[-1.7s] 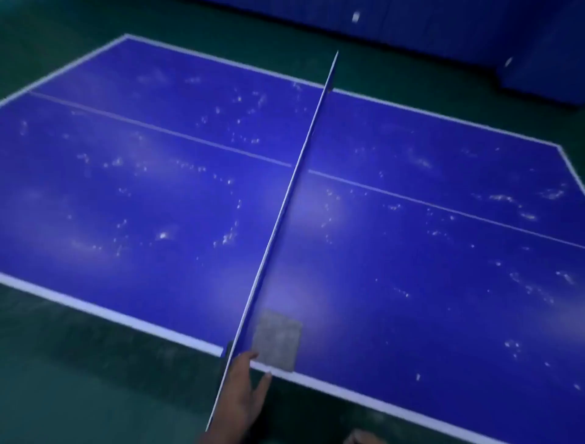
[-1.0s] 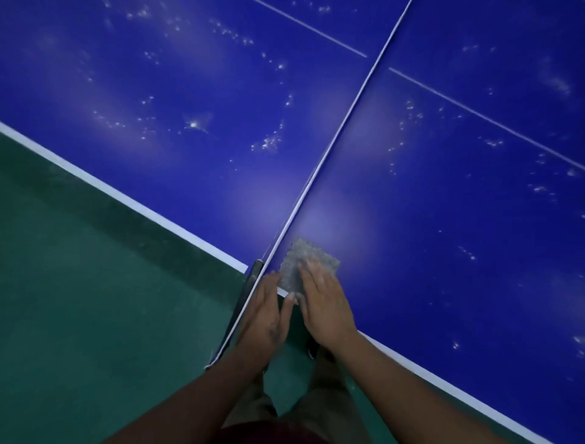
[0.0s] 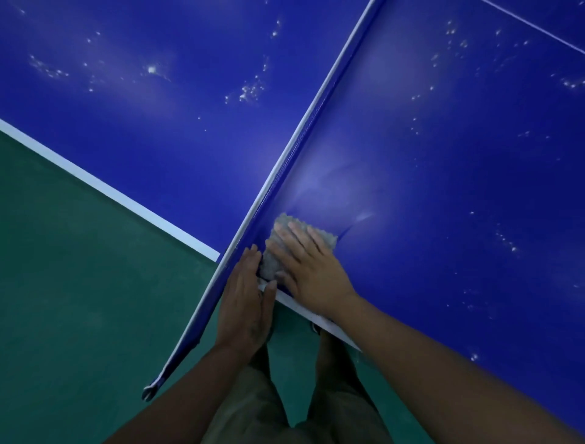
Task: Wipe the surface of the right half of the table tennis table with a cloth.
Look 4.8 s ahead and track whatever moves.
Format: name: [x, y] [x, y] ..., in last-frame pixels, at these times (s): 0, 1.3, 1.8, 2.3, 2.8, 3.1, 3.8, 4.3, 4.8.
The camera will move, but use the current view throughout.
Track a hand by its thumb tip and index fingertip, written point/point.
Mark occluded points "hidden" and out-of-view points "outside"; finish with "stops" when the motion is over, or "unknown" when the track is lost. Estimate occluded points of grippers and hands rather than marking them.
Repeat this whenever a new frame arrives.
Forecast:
gray cleaning cloth: [295, 251] [370, 144] [393, 114] [422, 107] [467, 97] [404, 61] [431, 35] [537, 71] [507, 73]
left hand: [273, 279]/[255, 252] [341, 154]/[322, 127] [338, 155]/[323, 127] [361, 122]/[352, 93] stops
right hand: [279, 269]/[272, 238] [352, 154]/[357, 125] [377, 117]/[384, 87] [405, 106]/[416, 78] [453, 86]/[468, 65] [389, 55]/[399, 28] [417, 26]/[433, 0] [525, 50]/[552, 38] [494, 59]/[513, 39]

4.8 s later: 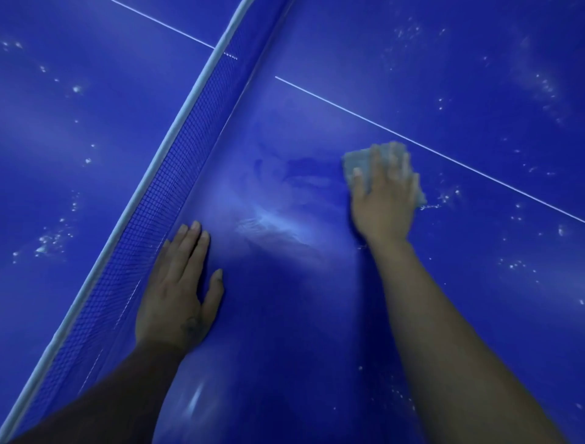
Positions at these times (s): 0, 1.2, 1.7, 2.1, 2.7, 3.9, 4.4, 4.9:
gray cleaning cloth: [384, 178] [362, 225] [357, 233] [460, 267] [407, 200] [353, 306] [354, 326] [474, 347]
left hand: [216, 269]/[199, 232] [216, 269]/[200, 231] [215, 268]/[199, 232] [213, 268]/[197, 231] [213, 269]/[197, 232] [279, 417]/[270, 372] [271, 414]/[267, 370] [271, 414]/[267, 370]
right hand: [362, 173]/[380, 149] [339, 227]/[355, 198] [338, 224]/[363, 200] [439, 253]/[464, 235] [384, 195]/[407, 172] [326, 310]/[344, 275] [325, 324]/[350, 292] [454, 329]/[485, 314]

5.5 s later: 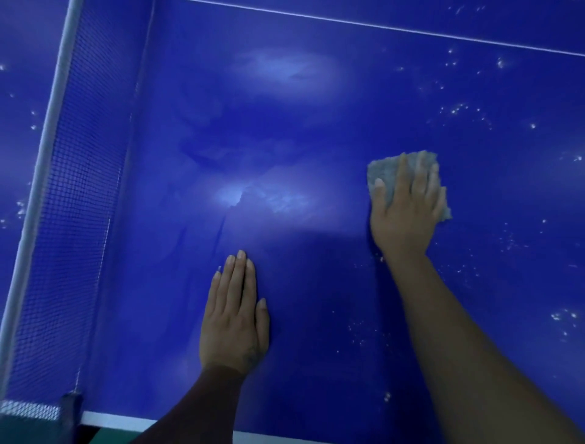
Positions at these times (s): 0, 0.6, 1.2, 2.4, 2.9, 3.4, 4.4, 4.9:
gray cleaning cloth: [409, 189] [395, 193] [344, 236] [316, 286] [409, 319] [355, 338] [452, 316] [483, 330]
left hand: [256, 297]/[242, 262] [256, 298]/[242, 263] [255, 295]/[242, 265] [204, 346]/[192, 313] [213, 354]/[212, 327] [233, 368]/[230, 337] [237, 372]/[234, 342] [383, 419]/[382, 389]
right hand: [384, 183]/[408, 159] [367, 197]/[380, 167] [319, 245]/[330, 212] [289, 282]/[313, 252] [384, 310]/[411, 284] [330, 346]/[340, 310] [424, 318]/[439, 285] [454, 336]/[464, 298]

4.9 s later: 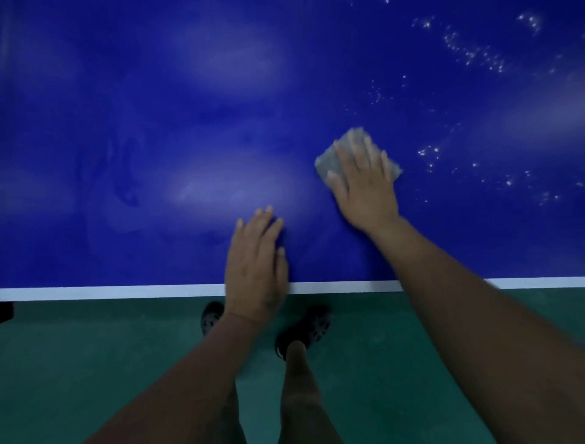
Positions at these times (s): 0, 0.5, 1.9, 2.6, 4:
gray cleaning cloth: [357, 164] [383, 193] [343, 100] [394, 87] [396, 10]
left hand: [274, 245]/[270, 219] [318, 214]/[291, 187] [312, 218]/[290, 188] [285, 98]/[283, 86] [289, 77]/[263, 52]
right hand: [334, 173]/[340, 143] [360, 203]/[369, 171] [322, 107]/[329, 79] [376, 80]/[394, 61] [375, 12]/outside

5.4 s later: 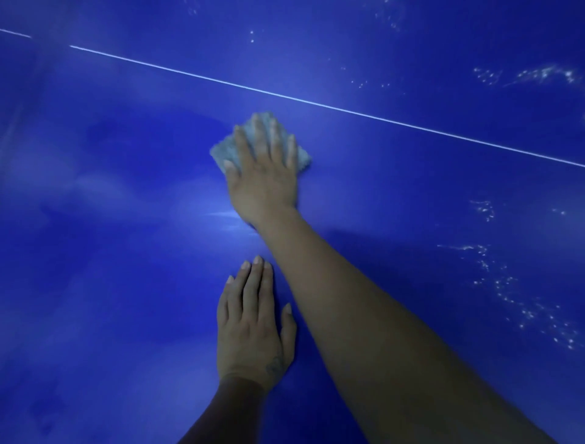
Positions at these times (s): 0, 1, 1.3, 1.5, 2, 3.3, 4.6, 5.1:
gray cleaning cloth: [261, 151] [381, 178] [469, 223] [534, 248] [393, 242] [381, 289] [390, 400] [449, 360]
left hand: [280, 306]/[257, 267] [282, 304]/[259, 265] [280, 304]/[257, 266] [282, 304]/[258, 264] [281, 304]/[257, 265] [281, 300]/[257, 263] [284, 304]/[272, 271] [293, 355]/[271, 312]
right hand: [230, 162]/[243, 125] [352, 177]/[377, 146] [441, 218]/[463, 193] [511, 229]/[544, 216] [366, 247]/[381, 213] [354, 288]/[371, 254] [357, 408]/[374, 364] [420, 359]/[444, 323]

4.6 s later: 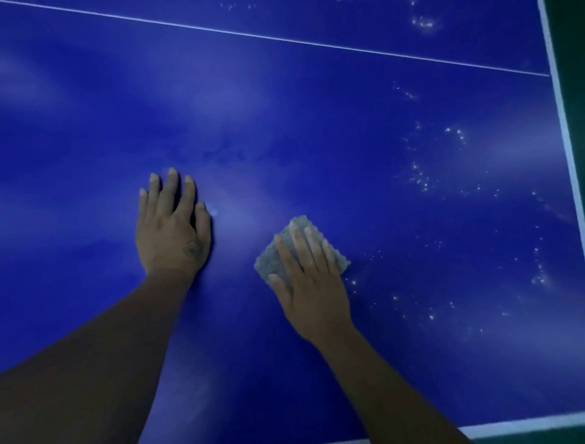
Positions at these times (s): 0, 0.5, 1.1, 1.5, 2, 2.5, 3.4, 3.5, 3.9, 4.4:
gray cleaning cloth: [302, 258] [341, 215] [400, 216] [330, 309] [369, 258] [425, 229] [398, 285] [366, 330] [446, 296] [410, 387]
left hand: [194, 200]/[179, 178] [210, 238]/[185, 211] [272, 344]/[247, 311] [270, 344]/[246, 311] [268, 344]/[244, 312] [266, 345]/[243, 315] [267, 348]/[248, 320] [265, 348]/[248, 321] [325, 367]/[295, 335] [321, 366]/[295, 336]
right hand: [277, 272]/[285, 235] [318, 221]/[333, 190] [376, 216]/[390, 191] [307, 329]/[307, 288] [346, 269]/[352, 234] [402, 234]/[411, 206] [376, 291]/[388, 257] [345, 342]/[352, 302] [423, 299]/[432, 268] [383, 401]/[390, 361]

